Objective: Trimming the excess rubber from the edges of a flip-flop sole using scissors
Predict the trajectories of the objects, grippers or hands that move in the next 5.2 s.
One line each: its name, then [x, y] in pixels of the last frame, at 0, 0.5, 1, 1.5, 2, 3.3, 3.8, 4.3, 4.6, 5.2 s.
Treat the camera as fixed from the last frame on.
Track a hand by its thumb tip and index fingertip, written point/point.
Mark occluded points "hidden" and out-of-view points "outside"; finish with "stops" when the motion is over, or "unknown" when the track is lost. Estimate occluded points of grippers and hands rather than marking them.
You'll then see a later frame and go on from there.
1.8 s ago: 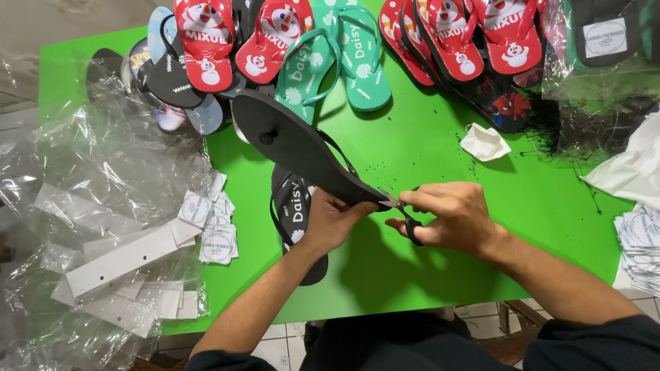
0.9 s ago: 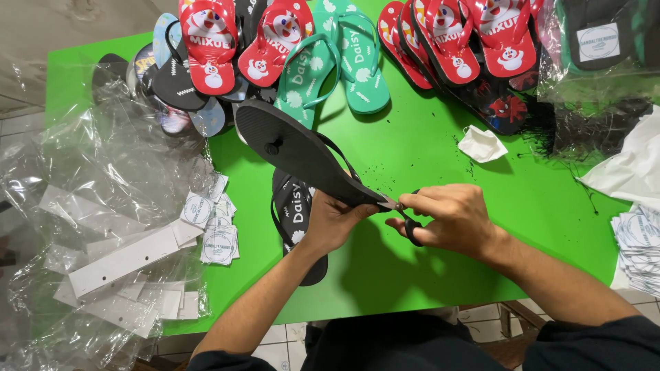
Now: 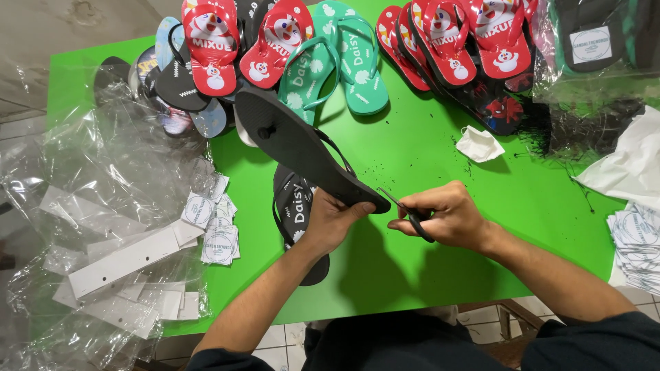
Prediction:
left hand: [371, 204]/[371, 187] [373, 203]/[370, 181] [369, 196]/[364, 181] [368, 195]/[365, 179] [367, 196]/[362, 174] [360, 193]/[354, 167] [364, 196]/[359, 175] stops
right hand: [394, 223]/[401, 219] [389, 218]/[399, 203] [400, 204]/[404, 201] [395, 217]/[402, 205] [398, 212]/[405, 201] [392, 216]/[401, 202] [395, 211]/[401, 208] [391, 217]/[401, 205] [395, 215]/[401, 208] [395, 212]/[402, 208]

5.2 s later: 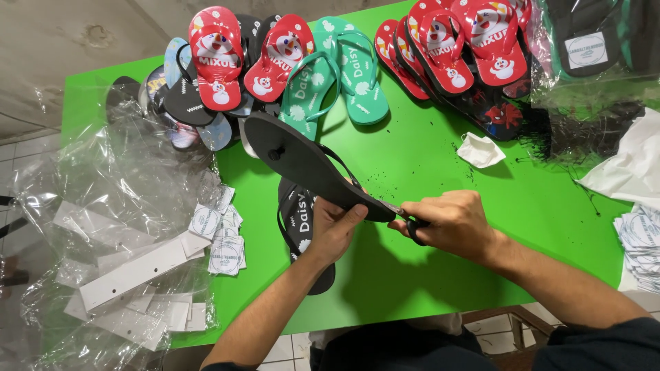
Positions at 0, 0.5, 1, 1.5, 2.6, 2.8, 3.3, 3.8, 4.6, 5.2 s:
black flip-flop: [313, 169] [311, 171] [309, 172] [305, 180] [305, 184] [304, 181] [305, 182] [308, 181] [301, 178] [307, 181]
left hand: [367, 206]/[361, 186] [364, 204]/[353, 186] [369, 205]/[352, 195] [363, 207]/[335, 196] [362, 208]/[335, 195] [362, 203]/[339, 193] [360, 199]/[339, 195] [360, 201]/[339, 195] [352, 195]/[336, 197] [358, 200]/[341, 195]

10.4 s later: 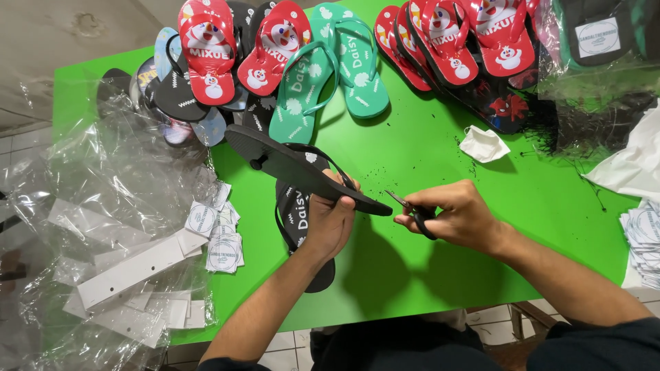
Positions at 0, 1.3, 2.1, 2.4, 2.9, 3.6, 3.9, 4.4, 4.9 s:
black flip-flop: [302, 172] [305, 175] [304, 177] [304, 164] [306, 158] [314, 155] [313, 156] [309, 158] [309, 162]
black-handled scissors: [412, 210] [408, 191] [405, 190] [402, 205] [400, 206] [401, 211] [403, 212] [402, 209] [403, 205]
left hand: [351, 194]/[338, 197] [342, 201]/[334, 196] [345, 204]/[336, 196] [349, 189]/[339, 196] [358, 192]/[350, 178] [362, 192]/[356, 186] [358, 192]/[353, 185] [359, 193]/[355, 177] [363, 199]/[356, 172]
right hand: [402, 216]/[403, 214] [411, 205]/[422, 202] [401, 209]/[407, 177] [398, 226]/[396, 192] [393, 226]/[389, 196] [397, 225]/[386, 197] [397, 222]/[387, 201] [395, 224]/[391, 197] [399, 215]/[403, 184]

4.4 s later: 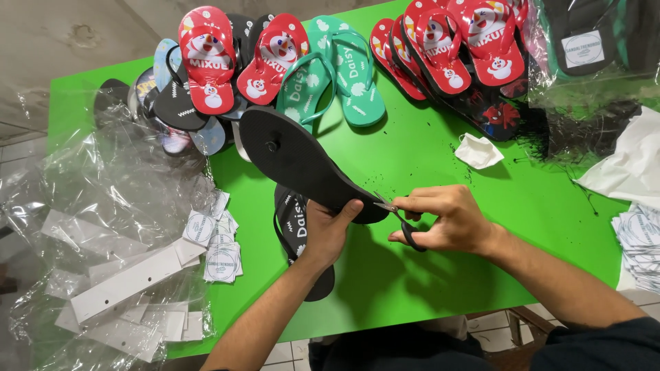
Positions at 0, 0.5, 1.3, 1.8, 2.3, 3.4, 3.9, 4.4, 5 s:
black flip-flop: [308, 167] [307, 171] [309, 175] [308, 174] [313, 175] [318, 179] [314, 173] stops
left hand: [358, 201]/[354, 186] [362, 207]/[354, 180] [363, 212]/[360, 197] [361, 208]/[357, 197] [367, 210]/[361, 197] [369, 215]/[364, 190] [365, 214]/[360, 192] [364, 212]/[356, 189] [366, 211]/[358, 194]
right hand: [395, 231]/[389, 205] [398, 222]/[401, 192] [397, 224]/[402, 214] [394, 233]/[398, 214] [393, 232]/[399, 212] [391, 234]/[400, 214] stops

